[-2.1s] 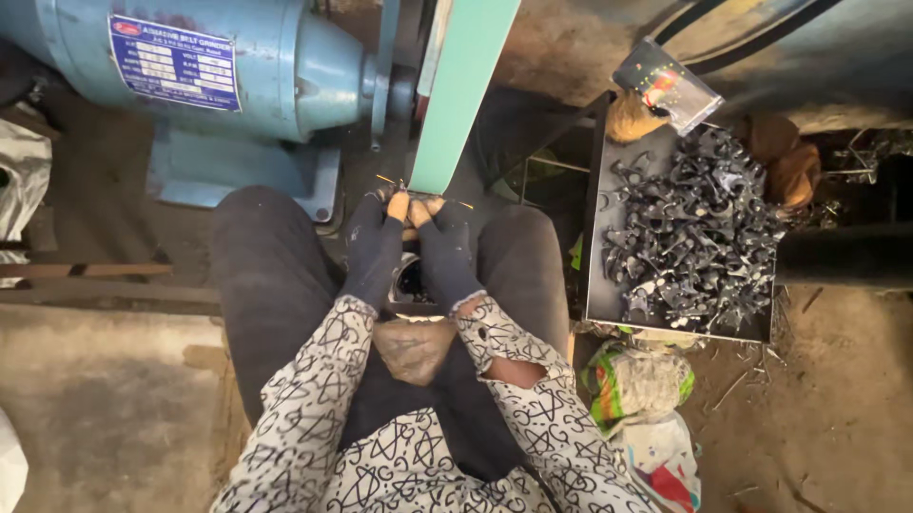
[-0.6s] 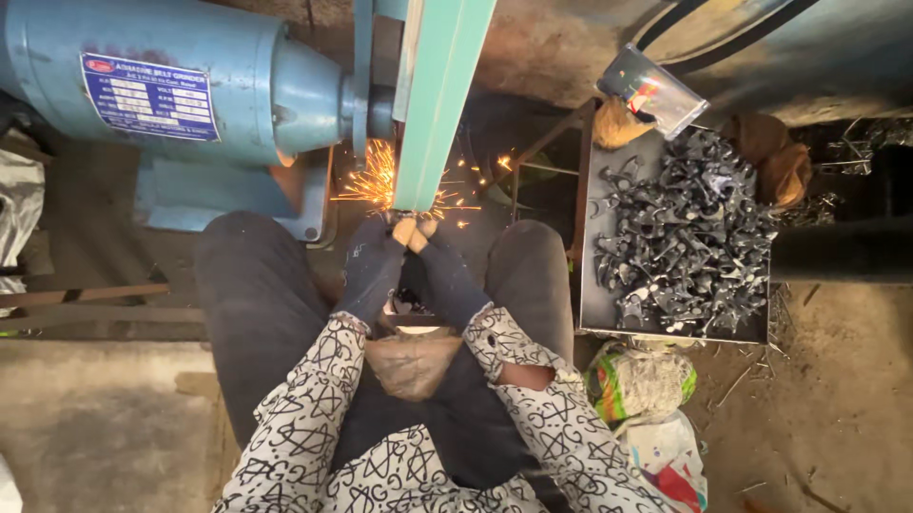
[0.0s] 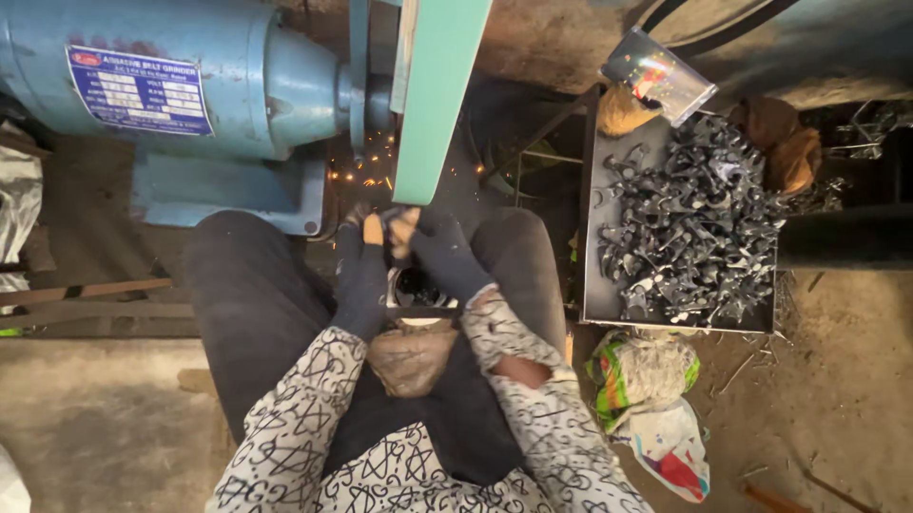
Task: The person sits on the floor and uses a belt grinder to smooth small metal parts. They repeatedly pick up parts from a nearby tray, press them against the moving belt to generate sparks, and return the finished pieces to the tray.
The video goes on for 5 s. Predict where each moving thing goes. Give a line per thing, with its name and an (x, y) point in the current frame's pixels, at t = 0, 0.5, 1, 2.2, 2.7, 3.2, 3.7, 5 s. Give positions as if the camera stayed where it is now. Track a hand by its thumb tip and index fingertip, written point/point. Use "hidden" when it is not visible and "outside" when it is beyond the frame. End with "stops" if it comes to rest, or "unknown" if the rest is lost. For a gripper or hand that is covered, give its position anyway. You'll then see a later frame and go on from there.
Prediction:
small forked metal part: (392, 218) (414, 215) (416, 239) hidden hidden hidden hidden hidden
small forked metal part: hidden hidden hidden hidden hidden (413, 219) (433, 203) (422, 215)
left hand: (379, 223)/(381, 219) (397, 219)/(410, 213) (405, 228)/(431, 231) (443, 258)/(428, 241) (438, 248)/(434, 242) (404, 219)/(418, 216) (438, 216)/(438, 218) (424, 219)/(432, 222)
right hand: (395, 230)/(393, 223) (409, 227)/(397, 208) (404, 257)/(402, 218) (575, 188)/(580, 164) (542, 179)/(552, 161) (419, 217)/(413, 224) (445, 189)/(444, 174) (432, 232)/(423, 235)

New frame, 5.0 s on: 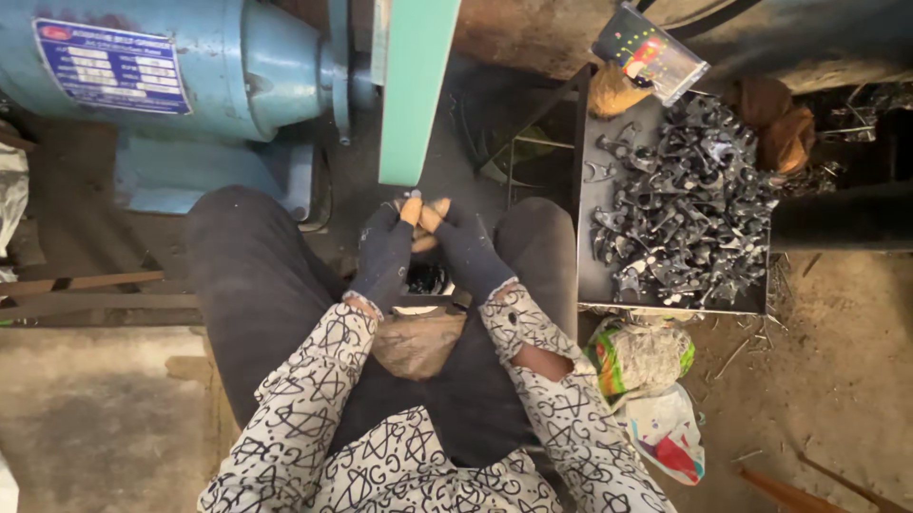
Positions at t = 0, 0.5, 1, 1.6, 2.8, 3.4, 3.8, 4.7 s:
small forked metal part: (412, 200) (398, 193) (394, 195) (409, 201) (404, 206) hidden hidden hidden
small forked metal part: (598, 172) (598, 172) (598, 172) (598, 172) (598, 172) hidden hidden (421, 187)
left hand: (414, 203)/(423, 207) (402, 198)/(407, 204) (386, 204)/(386, 200) (388, 201)/(407, 198) (396, 209)/(404, 209) (444, 253)/(433, 238) (414, 232)/(416, 227) (433, 195)/(431, 204)
right hand: (423, 217)/(414, 220) (406, 211)/(400, 210) (397, 204)/(397, 204) (401, 218)/(390, 194) (413, 217)/(404, 204) (594, 169)/(594, 157) (484, 197)/(487, 183) (439, 171)/(436, 154)

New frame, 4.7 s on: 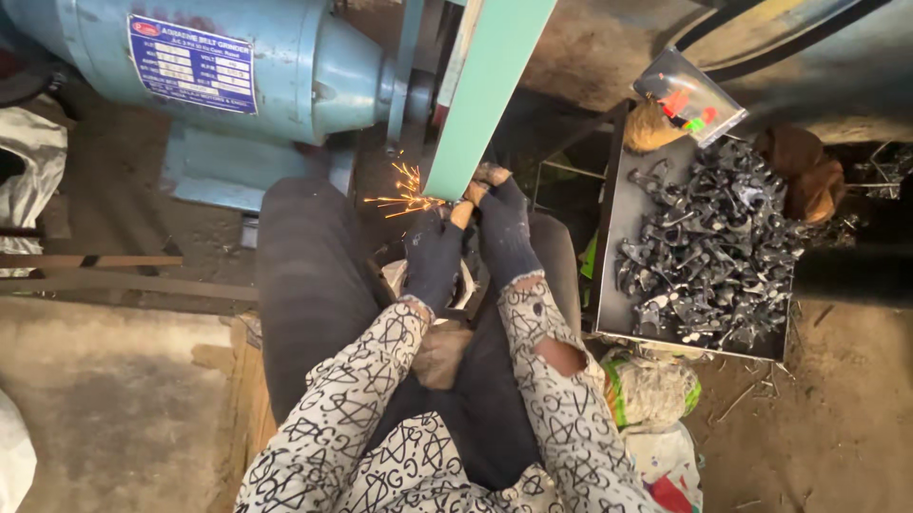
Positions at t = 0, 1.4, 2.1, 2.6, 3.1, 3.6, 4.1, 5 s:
small forked metal part: (456, 202) (443, 209) (439, 206) (425, 220) (441, 220) (438, 215) (437, 227) hidden
left hand: (465, 211)/(461, 219) (448, 214)/(455, 219) (435, 214)/(435, 216) (422, 228)/(417, 222) (429, 219)/(439, 217) (416, 222)/(446, 226) (428, 220)/(429, 220) (458, 237)/(458, 227)
right hand: (473, 188)/(472, 172) (452, 227)/(446, 230) (440, 216)/(432, 210) (427, 230)/(422, 217) (429, 242)/(423, 211) (438, 225)/(424, 209) (445, 227)/(438, 215) (547, 192)/(544, 179)

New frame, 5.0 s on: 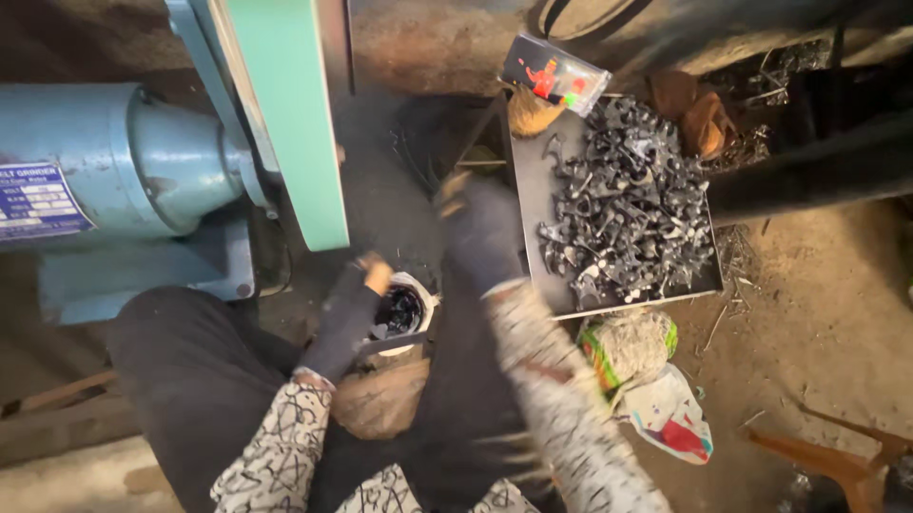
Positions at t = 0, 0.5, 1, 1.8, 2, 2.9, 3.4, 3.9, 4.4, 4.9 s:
small forked metal part: hidden (344, 259) (366, 242) (321, 250) (348, 267) (344, 251) (336, 253) (356, 257) (357, 277) (349, 249)
left hand: (380, 271)/(380, 260) (343, 267)/(344, 255) (379, 248)/(382, 256) (312, 256)/(315, 254) (332, 259)/(343, 261) (345, 255)/(356, 258) (322, 267)/(327, 263) (330, 265)/(349, 259) (339, 275)/(357, 275) (340, 235)/(368, 227)
right hand: (450, 203)/(444, 191) (351, 259)/(342, 267) (377, 221)/(372, 207) (325, 263)/(325, 253) (348, 269)/(351, 264) (349, 266)/(334, 261) (334, 262)/(333, 262) (345, 282)/(332, 257) (347, 314)/(344, 264) (349, 259)/(347, 257)

